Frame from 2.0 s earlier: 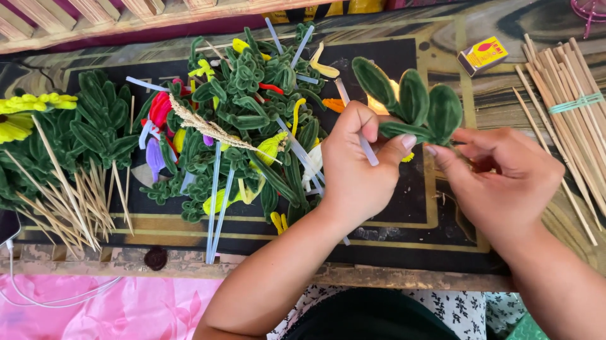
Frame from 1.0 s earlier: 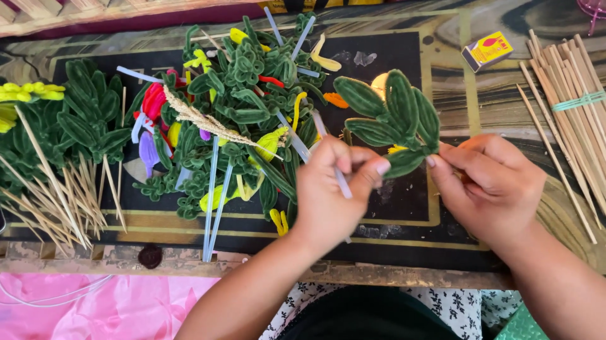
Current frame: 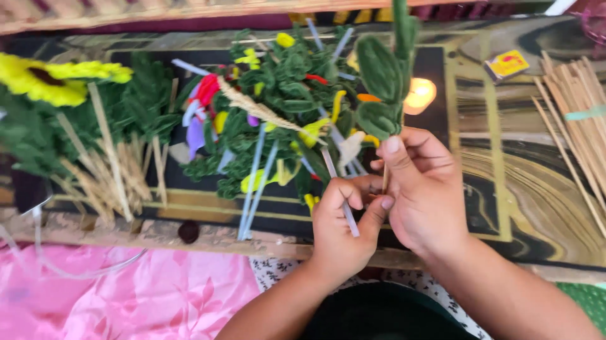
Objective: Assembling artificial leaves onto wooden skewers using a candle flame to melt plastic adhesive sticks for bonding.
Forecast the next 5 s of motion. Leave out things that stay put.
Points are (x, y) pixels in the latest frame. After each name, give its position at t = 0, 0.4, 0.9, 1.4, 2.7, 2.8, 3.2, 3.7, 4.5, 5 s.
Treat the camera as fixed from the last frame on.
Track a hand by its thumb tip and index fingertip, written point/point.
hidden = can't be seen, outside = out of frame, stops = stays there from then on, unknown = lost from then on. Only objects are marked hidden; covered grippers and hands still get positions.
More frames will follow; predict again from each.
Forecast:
green five-leaf sprig on a skewer: (390, 93) (236, 91) outside (19, 133) hidden hidden hidden hidden hidden hidden
translucent glue stick: (341, 194) (250, 217) (21, 206) (70, 160) (359, 122) (358, 118) (354, 94) (378, 101) stops
wooden skewer: (571, 170) (571, 170) (571, 170) (571, 170) (571, 170) (559, 150) (583, 112) (577, 37) (492, 142) (493, 123)
left hand: (385, 197)/(356, 208) (275, 187)/(255, 212) (51, 177)/(35, 196) (112, 133)/(101, 160) (345, 149)/(361, 146) (359, 139)/(367, 136) (360, 118)/(370, 79) (394, 90)/(402, 83) (395, 104)/(393, 99) (390, 101)/(387, 96)
right hand: (392, 143)/(391, 144) (300, 200)/(306, 155) unknown

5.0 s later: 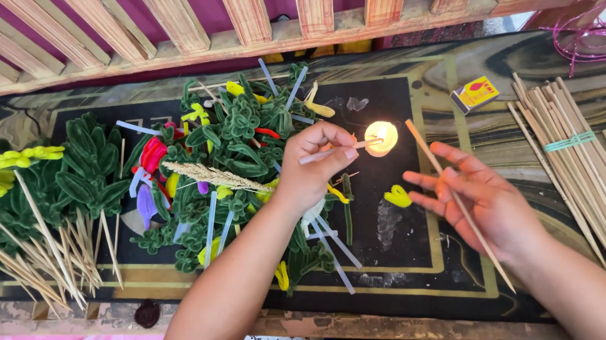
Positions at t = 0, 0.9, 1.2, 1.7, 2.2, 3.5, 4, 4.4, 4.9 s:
translucent glue stick: (337, 150) (345, 152) (344, 153) (343, 150) (344, 150) (353, 169) (360, 169) (363, 167) (371, 185)
wooden skewer: (460, 206) (460, 195) (457, 195) (412, 215) (456, 217) (454, 229) (452, 228) (453, 227) (453, 223)
yellow pipe-cleaner petal: (398, 196) (398, 196) (398, 196) (360, 215) stops
left hand: (354, 151)/(350, 145) (364, 152)/(363, 143) (363, 151)/(364, 143) (363, 146)/(363, 143) (363, 147)/(364, 143) (373, 164)/(381, 161) (373, 164)/(384, 159) (377, 160)/(380, 153) (396, 180)/(404, 167)
right hand: (445, 175)/(433, 147) (459, 175)/(447, 150) (456, 176)/(447, 198) (411, 226)/(406, 246) (447, 194)/(424, 169) (428, 199)/(415, 186) (429, 200)/(414, 186) (431, 198)/(417, 184) (432, 196)/(422, 185)

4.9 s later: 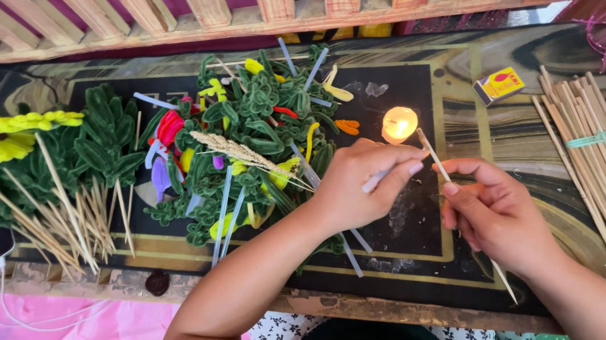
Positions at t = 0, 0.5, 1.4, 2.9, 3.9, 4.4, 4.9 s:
translucent glue stick: (388, 171) (208, 129) (298, 86) (365, 152) (380, 168) (351, 153) (350, 134)
wooden skewer: (467, 215) (467, 216) (487, 201) (501, 210) (511, 238) (503, 211) (502, 186)
green pipe-cleaner leaf: hidden hidden hidden (408, 173) (426, 220) (412, 193) (488, 73)
left hand: (415, 167)/(423, 155) (242, 104)/(255, 97) (284, 114)/(298, 102) (390, 166)/(371, 176) (408, 201)/(377, 188) (389, 179)/(356, 179) (338, 142)/(379, 107)
right hand: (447, 187)/(438, 176) (449, 186)/(433, 175) (462, 192)/(448, 174) (438, 205)/(438, 184) (451, 238)/(470, 243) (453, 248)/(447, 190) (507, 176)/(486, 157)

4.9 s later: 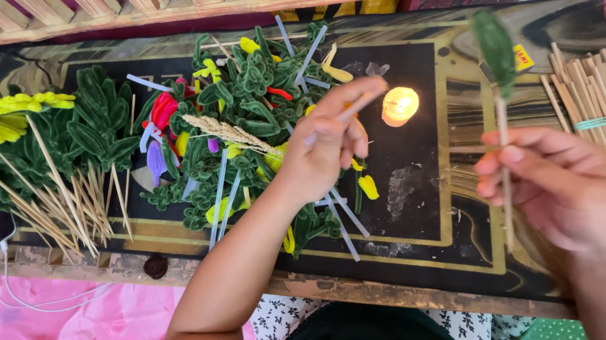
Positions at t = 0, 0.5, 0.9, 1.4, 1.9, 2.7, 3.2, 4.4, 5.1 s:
translucent glue stick: (345, 115) (360, 107) (363, 111) (363, 110) (362, 111) (376, 129) (400, 152) (400, 150) (247, 37)
wooden skewer: (505, 170) (448, 192) (446, 194) (445, 193) (445, 193) (446, 193) (444, 197) (450, 198) (483, 185)
green pipe-cleaner leaf: (494, 49) (441, 84) (437, 88) (438, 86) (437, 87) (439, 84) (430, 89) (430, 86) (472, 63)
left hand: (330, 123)/(376, 87) (381, 94)/(379, 99) (386, 101)/(382, 97) (383, 101)/(381, 98) (383, 101)/(380, 98) (404, 130)/(401, 120) (414, 150)/(416, 148) (416, 149)/(401, 162) (272, 54)/(283, 43)
right hand: (510, 160)/(488, 140) (447, 167)/(436, 160) (444, 169)/(433, 161) (444, 168)/(433, 160) (444, 169)/(432, 161) (444, 168)/(435, 159) (439, 173)/(431, 163) (447, 172)/(431, 161) (486, 171)/(466, 156)

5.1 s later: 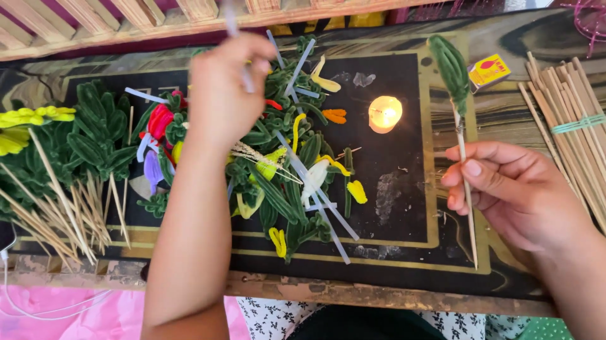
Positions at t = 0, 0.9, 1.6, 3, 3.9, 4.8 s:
translucent glue stick: (239, 49) (268, 96) (276, 94) (379, 105) (341, 112) (353, 117)
wooden skewer: (466, 184) (457, 183) (463, 183) (518, 199) (514, 166) (505, 167)
green pipe-cleaner leaf: (450, 70) (438, 72) (389, 107) hidden (462, 92) (457, 95)
green pipe-cleaner leaf: hidden hidden (309, 148) (415, 161) (432, 85) (427, 86)
left hand: (263, 64)/(273, 54) (262, 139)/(268, 139) (321, 142)/(277, 142) (403, 139)/(392, 134) (356, 103)/(370, 104) (366, 118)/(378, 108)
right hand: (468, 171)/(449, 157) (457, 166)/(441, 153) (437, 170)/(429, 157) (430, 176)/(462, 188) (477, 142)/(485, 131) (475, 142)/(477, 133)

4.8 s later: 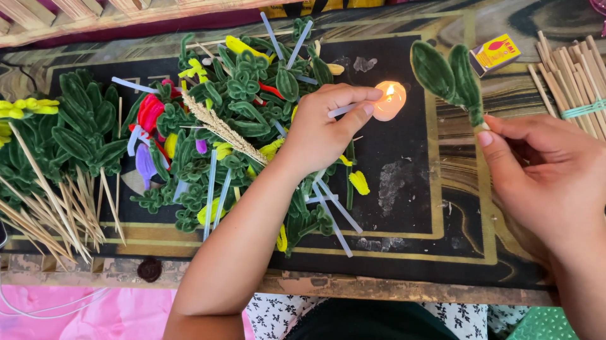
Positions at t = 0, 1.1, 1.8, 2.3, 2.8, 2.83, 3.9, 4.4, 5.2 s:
translucent glue stick: (355, 106) (365, 124) (398, 162) (402, 180) (265, 109) (261, 95) (239, 83) (324, 96) (333, 113)
wooden skewer: (516, 156) (499, 170) (471, 186) (469, 187) (500, 157) (499, 157) (481, 174) (484, 171) (487, 174)
green pipe-cleaner leaf: (466, 79) (460, 77) (429, 94) (420, 103) (489, 44) (489, 46) (447, 81) (428, 95) (430, 106)
green pipe-cleaner leaf: (434, 71) (427, 63) (403, 82) (392, 94) (469, 32) (468, 31) (418, 68) (394, 86) (397, 97)
green pipe-cleaner leaf: hidden hidden hidden hidden hidden hidden (297, 126) (399, 131) (410, 132)
left hand: (369, 106)/(381, 95) (382, 125)/(393, 111) (412, 166)/(426, 157) (411, 185)/(426, 182) (287, 104)/(300, 61) (284, 114)/(305, 76) (293, 117)/(263, 115) (386, 124)/(343, 125) (396, 130)/(358, 143)
right hand: (484, 130)/(487, 120) (473, 145)/(472, 121) (453, 162)/(444, 141) (446, 171)/(438, 151) (497, 137)/(499, 115) (496, 138)/(497, 116) (463, 152)/(455, 131) (457, 153)/(453, 137) (424, 158)/(456, 154)

